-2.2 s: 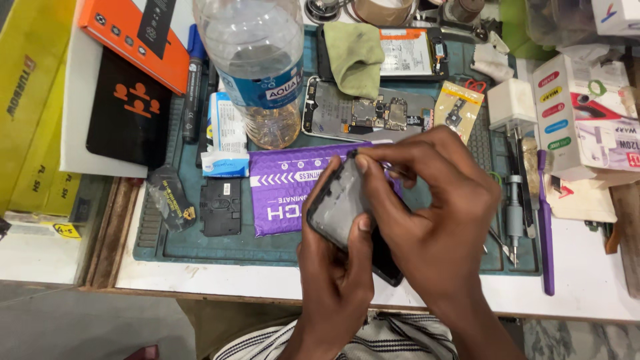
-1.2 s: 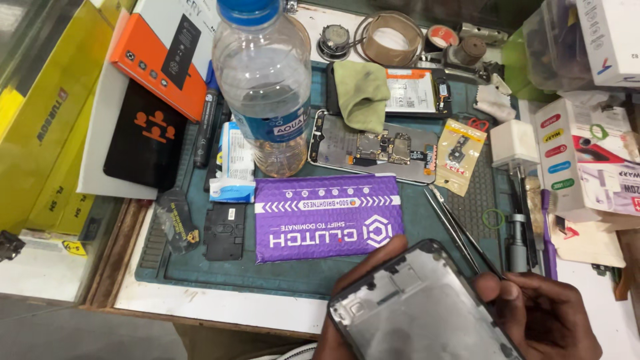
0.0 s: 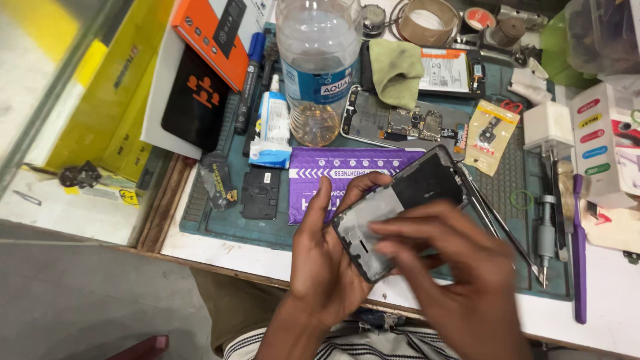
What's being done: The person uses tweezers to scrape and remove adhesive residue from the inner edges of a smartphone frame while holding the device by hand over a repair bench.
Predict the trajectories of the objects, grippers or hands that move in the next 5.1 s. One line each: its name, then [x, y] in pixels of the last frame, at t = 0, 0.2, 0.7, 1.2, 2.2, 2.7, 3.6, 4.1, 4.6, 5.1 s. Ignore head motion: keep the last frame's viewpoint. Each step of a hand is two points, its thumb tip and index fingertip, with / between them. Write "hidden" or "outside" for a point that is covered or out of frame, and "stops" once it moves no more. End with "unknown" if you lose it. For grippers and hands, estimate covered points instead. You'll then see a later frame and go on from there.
left hand: [318, 180]/[384, 181] [311, 180]/[386, 189] [310, 173]/[392, 186] [344, 194]/[393, 183] [341, 202]/[385, 176] [344, 195]/[394, 178] [339, 198]/[386, 177] [343, 195]/[393, 173] [341, 193]/[388, 168] [348, 196]/[395, 174]
right hand: [384, 246]/[376, 224] [358, 235]/[356, 219] [357, 226]/[355, 213] [355, 221]/[357, 208] [352, 227]/[358, 214] [359, 237]/[355, 228] [348, 243]/[354, 234] [363, 225]/[365, 224] [351, 232]/[362, 234] [366, 240]/[372, 234]

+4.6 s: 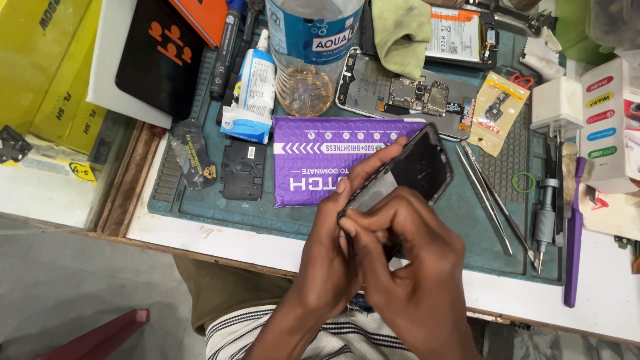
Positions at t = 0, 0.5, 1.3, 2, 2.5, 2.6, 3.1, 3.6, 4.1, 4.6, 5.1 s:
left hand: [340, 179]/[394, 149] [348, 182]/[401, 156] [337, 176]/[399, 158] [338, 182]/[394, 152] [340, 176]/[403, 160] [344, 183]/[401, 159] [339, 184]/[394, 157] [345, 185]/[403, 164] [339, 184]/[401, 155] [331, 180]/[400, 154] [349, 195]/[399, 151]
right hand: [350, 223]/[364, 226] [367, 232]/[376, 227] [350, 239]/[371, 243] [363, 206]/[377, 218] [364, 242]/[380, 241] [365, 228]/[379, 229] [370, 213]/[385, 230] [365, 251]/[374, 243] [371, 197]/[392, 214] [380, 188]/[387, 184] [388, 186]/[394, 175]

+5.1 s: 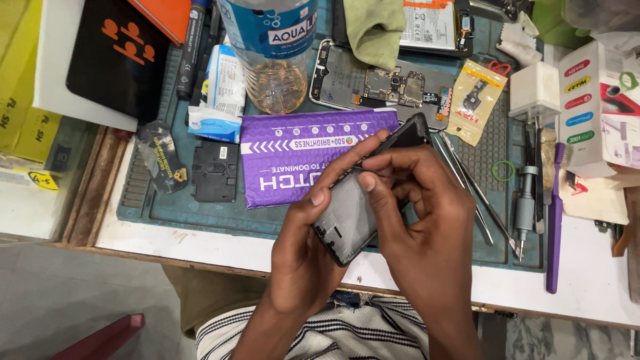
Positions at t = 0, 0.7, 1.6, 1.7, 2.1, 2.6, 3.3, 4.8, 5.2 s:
black and silver smartphone frame: [370, 190] [364, 186] [369, 202] stops
small dark scraping tool: hidden hidden hidden hidden hidden hidden hidden [424, 154] [422, 181]
left hand: [318, 188]/[373, 141] [310, 188]/[364, 139] [275, 163]/[387, 153] [278, 164]/[383, 152] [280, 160]/[387, 153] [279, 165]/[385, 152] [277, 172]/[375, 150] [357, 210]/[369, 154] [362, 213]/[376, 157]
right hand: [364, 177]/[370, 166] [357, 184]/[358, 174] [329, 218]/[328, 205] [326, 207]/[332, 199] [325, 221]/[326, 209] [327, 212]/[332, 204] [336, 204]/[343, 198] [404, 145]/[405, 147] [400, 159]/[400, 154]

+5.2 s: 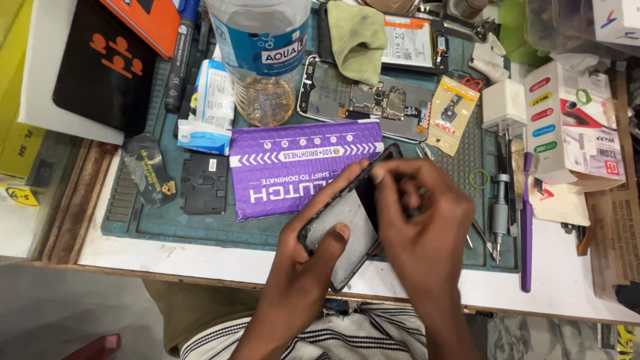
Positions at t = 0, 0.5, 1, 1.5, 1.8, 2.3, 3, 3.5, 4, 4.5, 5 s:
black and silver smartphone frame: [354, 216] [356, 212] [357, 213] [360, 213] [359, 213] [359, 214] [361, 214] [362, 218] [357, 218] [360, 216] [367, 219]
small dark scraping tool: [402, 192] [411, 157] [413, 156] [416, 155] [411, 160] [404, 168] [419, 153] [417, 154] [415, 158] [429, 156] hidden
left hand: [347, 226]/[359, 171] [347, 224]/[356, 169] [348, 227]/[356, 171] [347, 231]/[356, 174] [350, 228]/[355, 169] [351, 229]/[357, 171] [354, 233]/[362, 170] [355, 232]/[362, 174] [348, 235]/[354, 176] [345, 227]/[341, 178] [328, 238]/[340, 188]
right hand: [381, 172]/[381, 166] [396, 153]/[392, 152] [392, 146]/[392, 146] [398, 144]/[398, 145] [366, 182]/[367, 181] [384, 159]/[384, 161] [399, 141]/[401, 146] [399, 145]/[400, 147] [397, 143]/[403, 144] [409, 144]/[409, 141] [432, 129]/[418, 125]

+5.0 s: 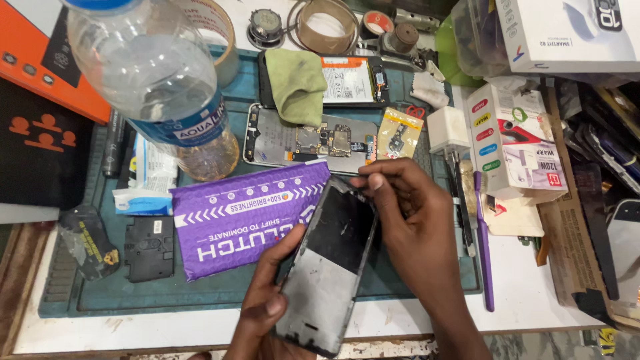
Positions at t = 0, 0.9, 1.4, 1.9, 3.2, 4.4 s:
black and silver smartphone frame: [326, 266] [399, 329] [371, 306] [321, 252] [317, 261] [319, 260]
left hand: [282, 295]/[301, 234] [383, 328]/[367, 277] [335, 312]/[368, 255] [310, 287]/[298, 232] [326, 269]/[291, 234] [333, 290]/[277, 245]
right hand: [372, 176]/[361, 172] [493, 227]/[477, 223] [396, 216]/[383, 209] [359, 230]/[354, 214] [287, 269]/[278, 254] [285, 262]/[296, 255]

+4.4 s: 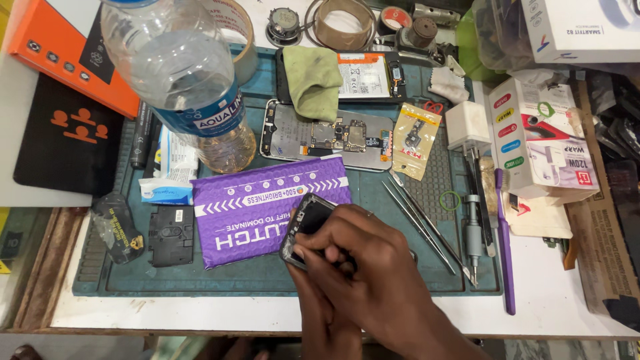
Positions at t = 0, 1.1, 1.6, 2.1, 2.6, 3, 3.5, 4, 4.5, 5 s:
black and silver smartphone frame: [335, 255] [339, 254] [339, 254] [344, 255] [355, 261] [395, 317] [374, 279] [316, 263] [292, 258] [292, 257]
small dark scraping tool: hidden hidden hidden hidden [403, 253] [449, 275] [443, 254] hidden hidden hidden
left hand: [349, 284]/[294, 238] [330, 278]/[320, 242] [347, 286]/[311, 224] [352, 289]/[323, 234] [352, 268]/[327, 219] [393, 324]/[358, 238] [345, 318]/[331, 218] [298, 248]/[288, 212] [277, 251]/[273, 209] [276, 251]/[277, 223]
right hand: [300, 253]/[310, 246] [304, 260]/[332, 258] [310, 247]/[323, 245] [311, 252]/[322, 248] [376, 246]/[384, 249] [464, 256]/[467, 259] [453, 230]/[442, 228] [368, 209]/[368, 204] [265, 222]/[261, 209] [262, 226]/[259, 213]

